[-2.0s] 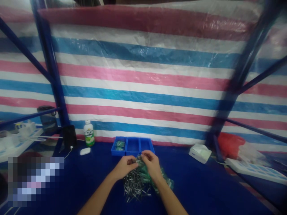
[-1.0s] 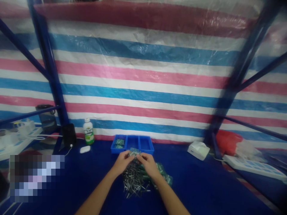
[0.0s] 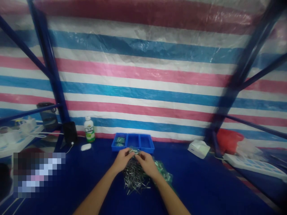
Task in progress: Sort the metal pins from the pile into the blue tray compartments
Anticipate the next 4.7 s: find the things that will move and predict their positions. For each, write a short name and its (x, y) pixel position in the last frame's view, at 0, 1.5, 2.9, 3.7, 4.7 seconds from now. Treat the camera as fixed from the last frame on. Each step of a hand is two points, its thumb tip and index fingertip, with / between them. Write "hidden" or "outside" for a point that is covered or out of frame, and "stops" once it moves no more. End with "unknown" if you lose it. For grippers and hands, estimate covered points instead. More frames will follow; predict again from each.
small green plastic packet: (134, 151) (118, 142) hidden (121, 139) (121, 139)
small green plastic packet: hidden hidden hidden (150, 158) (138, 154)
left hand: (135, 152)/(135, 154) (122, 143)/(117, 138) (122, 139)/(123, 137) (124, 140)/(126, 137) (138, 157)/(138, 151)
right hand: (136, 155)/(137, 159) (138, 153)/(137, 155) (138, 156)/(136, 157) (147, 160)/(148, 156) (143, 148)/(140, 150)

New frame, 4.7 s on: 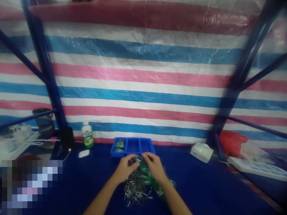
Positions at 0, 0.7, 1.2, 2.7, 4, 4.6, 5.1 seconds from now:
small green plastic packet: (139, 160) (135, 157) (135, 157) (121, 144) stops
left hand: (138, 163)/(138, 157) (137, 162)/(136, 160) (134, 160)/(134, 155) (123, 146)/(121, 147) (138, 161)/(139, 161) stops
right hand: (143, 154)/(141, 156) (137, 161)/(140, 164) (138, 161)/(138, 163) (145, 169)/(144, 165) (142, 157)/(142, 155) (137, 163)/(138, 165) (137, 162)/(141, 167)

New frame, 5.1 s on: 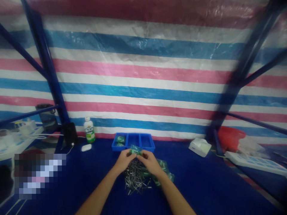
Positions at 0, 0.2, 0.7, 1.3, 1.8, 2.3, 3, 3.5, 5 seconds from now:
small green plastic packet: (135, 150) (136, 150) (136, 151) (123, 142) (121, 139) stops
left hand: (137, 154)/(137, 154) (136, 153)/(136, 156) (137, 153)/(138, 153) (125, 143)/(126, 143) (118, 146)/(120, 141) (124, 145)/(121, 145) (122, 146)/(120, 143) (122, 146)/(125, 143) (132, 152)/(134, 149)
right hand: (138, 155)/(141, 160) (138, 155)/(142, 159) (137, 156)/(139, 160) (139, 154)/(138, 154) (138, 155)/(138, 155) (148, 153)/(146, 154) (136, 163)/(135, 164) (146, 157)/(140, 156) (146, 153)/(143, 150)

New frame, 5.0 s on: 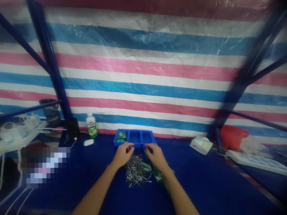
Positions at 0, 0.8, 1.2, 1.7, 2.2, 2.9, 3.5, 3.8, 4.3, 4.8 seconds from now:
small green plastic packet: (148, 152) (138, 146) (137, 148) (121, 136) stops
small green plastic packet: hidden hidden hidden hidden hidden hidden (150, 150) (138, 150) (137, 147) (133, 143)
left hand: (133, 148)/(135, 146) (137, 150)/(138, 150) (137, 151)/(136, 152) (118, 138)/(120, 134) (122, 143)/(123, 139) (123, 142)/(122, 140) (130, 144)/(130, 138) (138, 150)/(136, 155) (135, 147)/(135, 152) (131, 143)/(132, 143)
right hand: (147, 149)/(144, 147) (139, 150)/(139, 152) (138, 151)/(138, 154) (140, 149)/(139, 148) (152, 149)/(151, 150) (155, 156)/(153, 155) (150, 146)/(150, 145) (140, 149)/(142, 148) (139, 150)/(140, 153) (140, 149)/(140, 147)

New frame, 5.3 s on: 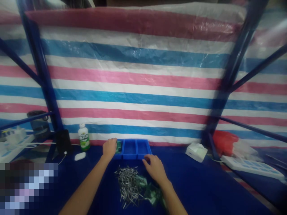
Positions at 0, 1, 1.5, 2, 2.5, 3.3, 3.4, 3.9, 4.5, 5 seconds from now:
small green plastic packet: hidden (156, 168) (135, 162) (131, 160) (119, 148) stops
left hand: (117, 142)/(117, 141) (116, 146)/(119, 143) (133, 166)/(132, 161) (132, 162)/(133, 163) (121, 152)/(121, 153) (122, 153)/(121, 151) (122, 152)/(121, 151) (123, 155)/(124, 149) (125, 156)/(125, 151) (124, 155)/(123, 149)
right hand: (144, 159)/(143, 157) (156, 170)/(152, 163) (139, 161)/(137, 159) (134, 164)/(135, 168) (137, 161)/(136, 162) (139, 161)/(137, 164) (139, 163)/(137, 165) (141, 167)/(134, 167) (141, 167)/(139, 168) (141, 167)/(138, 168)

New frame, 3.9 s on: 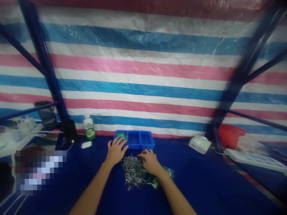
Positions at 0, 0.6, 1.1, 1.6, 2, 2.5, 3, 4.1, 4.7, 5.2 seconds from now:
metal pin: hidden hidden hidden hidden hidden hidden (141, 152) (142, 153) (138, 153) (134, 137)
left hand: (127, 145)/(127, 140) (129, 146)/(128, 142) (127, 145)/(126, 140) (127, 145)/(126, 142) (126, 142)/(124, 138) (127, 144)/(125, 141) (127, 146)/(129, 145) (128, 147)/(129, 151) (123, 145)/(124, 148) (125, 147)/(126, 149)
right hand: (143, 157)/(137, 156) (143, 157)/(142, 158) (143, 157)/(141, 158) (144, 157)/(141, 158) (144, 157)/(142, 158) (145, 157)/(140, 154) (142, 150)/(142, 148) (143, 146)/(146, 153) (140, 148)/(140, 153) (144, 172)/(145, 163)

